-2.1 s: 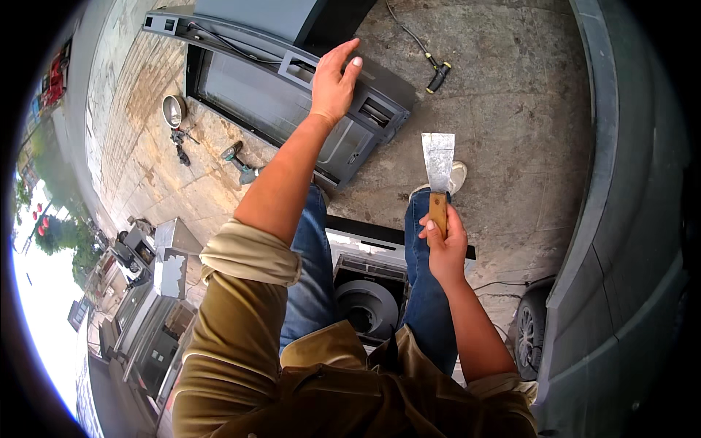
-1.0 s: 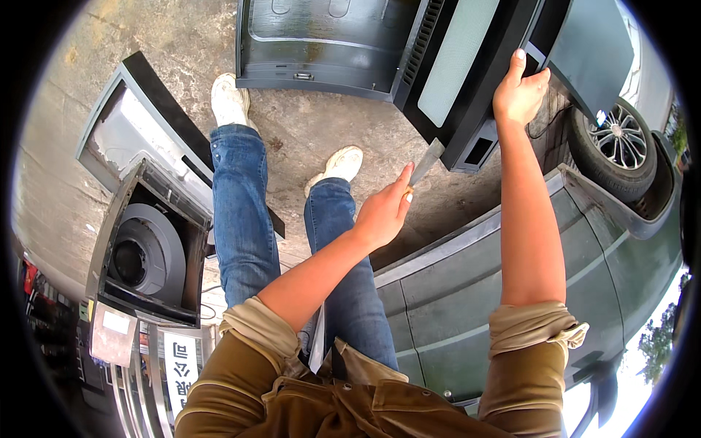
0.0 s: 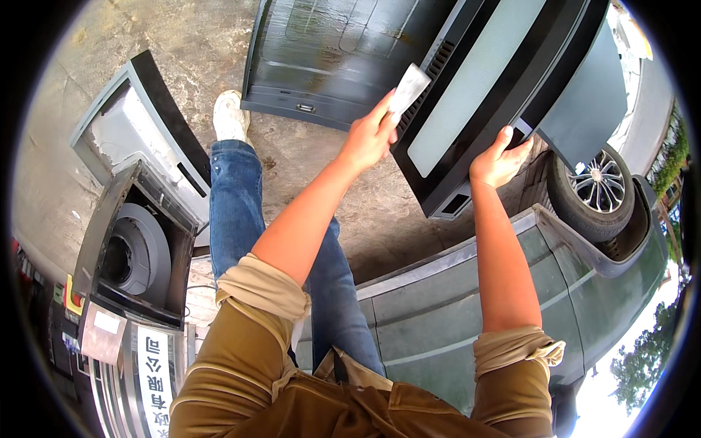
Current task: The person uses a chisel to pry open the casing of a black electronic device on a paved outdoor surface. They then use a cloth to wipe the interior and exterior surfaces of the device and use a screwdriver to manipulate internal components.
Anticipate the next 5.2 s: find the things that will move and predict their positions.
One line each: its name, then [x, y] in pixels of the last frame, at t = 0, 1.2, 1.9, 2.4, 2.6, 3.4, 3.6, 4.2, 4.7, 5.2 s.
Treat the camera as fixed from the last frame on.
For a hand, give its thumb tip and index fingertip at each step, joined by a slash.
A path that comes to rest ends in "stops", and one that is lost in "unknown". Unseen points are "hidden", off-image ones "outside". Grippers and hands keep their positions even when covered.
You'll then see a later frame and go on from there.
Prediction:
wooden-handled putty knife: [401, 102] [414, 83] [149, 91] [55, 203] [39, 156] hidden hidden hidden hidden hidden
left hand: [400, 122]/[397, 97] [410, 94]/[410, 72] [134, 116]/[131, 85] [39, 224]/[39, 207] unknown
right hand: [507, 126]/[533, 139] [507, 125]/[533, 138] [497, 124]/[525, 136] [496, 195]/[521, 195] [424, 283]/[464, 269] unknown

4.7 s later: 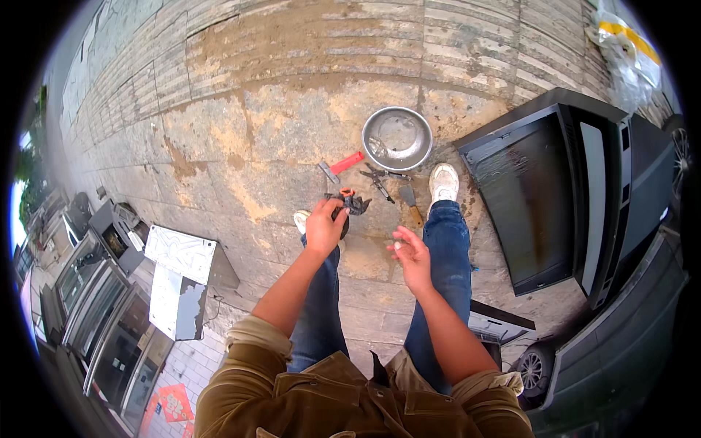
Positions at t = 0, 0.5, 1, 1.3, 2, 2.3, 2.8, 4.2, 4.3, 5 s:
gray knit glove with orange cuff: [341, 217] [536, 234] hidden hidden [616, 155] [621, 158] [620, 153] [626, 165] [623, 165] [628, 151]
gray knit glove with orange cuff: [355, 204] [556, 211] [628, 50] [614, 47] [554, 90] [561, 94] [568, 107] [523, 147] [506, 111] [502, 71]
left hand: [347, 210]/[341, 205] [550, 213]/[545, 162] unknown
right hand: [395, 247]/[397, 232] [576, 226]/[569, 210] unknown

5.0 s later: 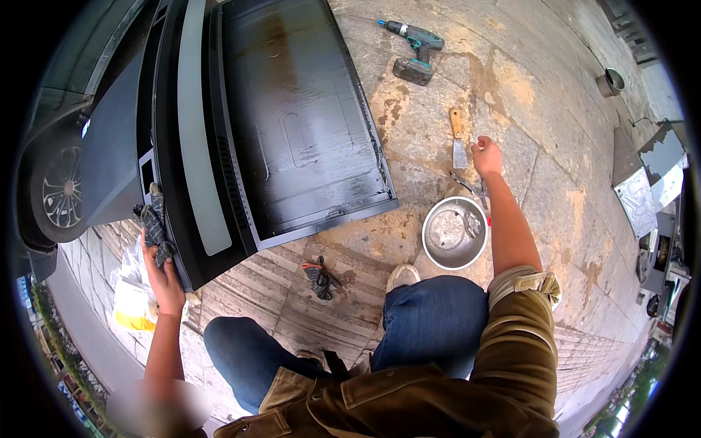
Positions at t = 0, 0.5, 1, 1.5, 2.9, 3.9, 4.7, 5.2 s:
wooden-handled putty knife: [458, 137] [461, 143] [353, 100] [288, 315] [261, 301] [256, 299] [265, 305] [266, 301]
gray knit glove with orange cuff: [154, 224] [158, 233] [162, 216] [143, 253] [252, 296] [251, 295] [258, 287] [256, 286]
left hand: [165, 256]/[158, 244] [166, 267]/[161, 256] [179, 249]/[167, 242] [158, 272]/[149, 268] [256, 308]/[236, 279] [254, 308]/[235, 279] [247, 291]/[240, 268] [248, 288]/[243, 269]
right hand: [473, 144]/[481, 139] [456, 130]/[464, 125] [382, 99]/[378, 84] [304, 330]/[300, 317] [263, 318]/[260, 298] [259, 317]/[253, 301] [183, 244]/[183, 206] [168, 245]/[155, 217]

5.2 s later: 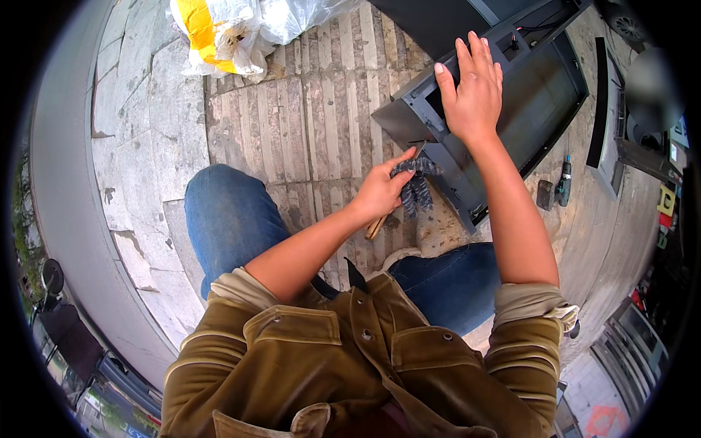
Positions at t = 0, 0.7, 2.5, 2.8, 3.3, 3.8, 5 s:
wooden-handled putty knife: [394, 192] [421, 201] [449, 197] [449, 198] [396, 192] [413, 200] [445, 192]
gray knit glove with orange cuff: [415, 178] [436, 178] [454, 170] [454, 169] [417, 173] [430, 164] [451, 163]
left hand: [413, 174]/[417, 153] [429, 177]/[420, 155] [443, 167]/[426, 155] [445, 167]/[425, 152] [415, 171]/[419, 145] [422, 167]/[417, 144] [444, 170]/[424, 149]
right hand: [439, 66]/[462, 42] [438, 66]/[460, 42] [440, 68]/[447, 54] [441, 67]/[447, 54] [440, 70]/[443, 49] [448, 132]/[432, 77] [460, 119]/[435, 73]

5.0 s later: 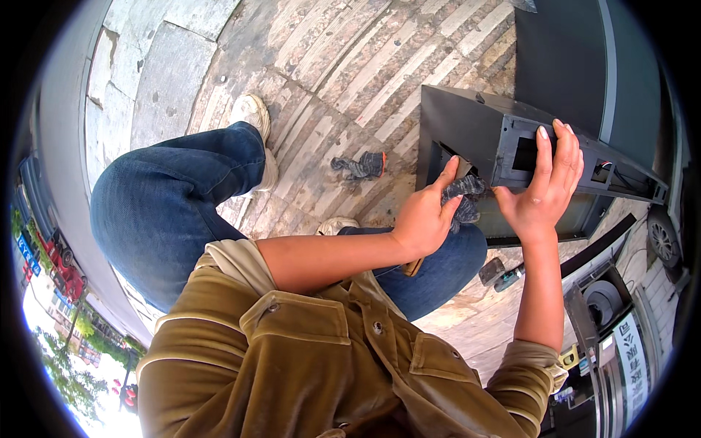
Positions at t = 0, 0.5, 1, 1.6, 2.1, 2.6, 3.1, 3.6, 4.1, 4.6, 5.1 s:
wooden-handled putty knife: [436, 217] [440, 219] [431, 214] [388, 188] [399, 192] [425, 211] [435, 213] [439, 215] [443, 216] [404, 193] [435, 215]
gray knit glove with orange cuff: [464, 197] [468, 197] [464, 192] [420, 178] [444, 176] [454, 183] [460, 184] [464, 183] [465, 185] [445, 178] [465, 183]
left hand: [453, 197]/[452, 162] [456, 199]/[454, 158] [458, 192]/[457, 156] [430, 174]/[434, 154] [448, 172]/[448, 149] [452, 176]/[443, 157] [458, 176]/[444, 156] [460, 177]/[444, 156] [462, 178]/[445, 156] [458, 177]/[448, 146] [460, 186]/[445, 152]
right hand: [511, 174]/[544, 126] [506, 171]/[545, 125] [501, 171]/[544, 126] [502, 168]/[546, 125] [497, 172]/[543, 122] [500, 168]/[546, 122] [503, 172]/[544, 121] [497, 170]/[547, 121] [504, 172]/[543, 122] [496, 175]/[545, 119] [498, 173]/[543, 120]

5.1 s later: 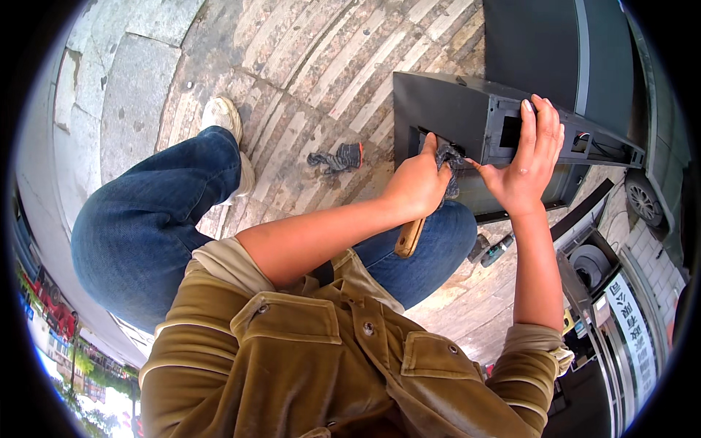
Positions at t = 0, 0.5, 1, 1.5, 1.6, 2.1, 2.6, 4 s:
wooden-handled putty knife: [423, 199] [430, 200] [435, 194] [417, 191] [401, 185] [364, 94] [348, 72] [375, 59]
gray knit glove with orange cuff: [449, 164] [452, 165] [454, 159] [448, 160] [440, 162] [369, 107] [355, 64] [356, 63]
left hand: [445, 168]/[425, 137] [446, 171]/[424, 137] [449, 167]/[426, 131] [441, 164]/[425, 130] [430, 165]/[424, 131] [355, 113]/[372, 77] [352, 94]/[381, 77] [543, 71]/[534, 83]
right hand: [481, 152]/[524, 98] [482, 150]/[523, 98] [487, 149]/[526, 93] [484, 151]/[525, 94] [485, 151]/[527, 94] [518, 142]/[562, 107] [557, 132]/[571, 126] [560, 137]/[571, 131]

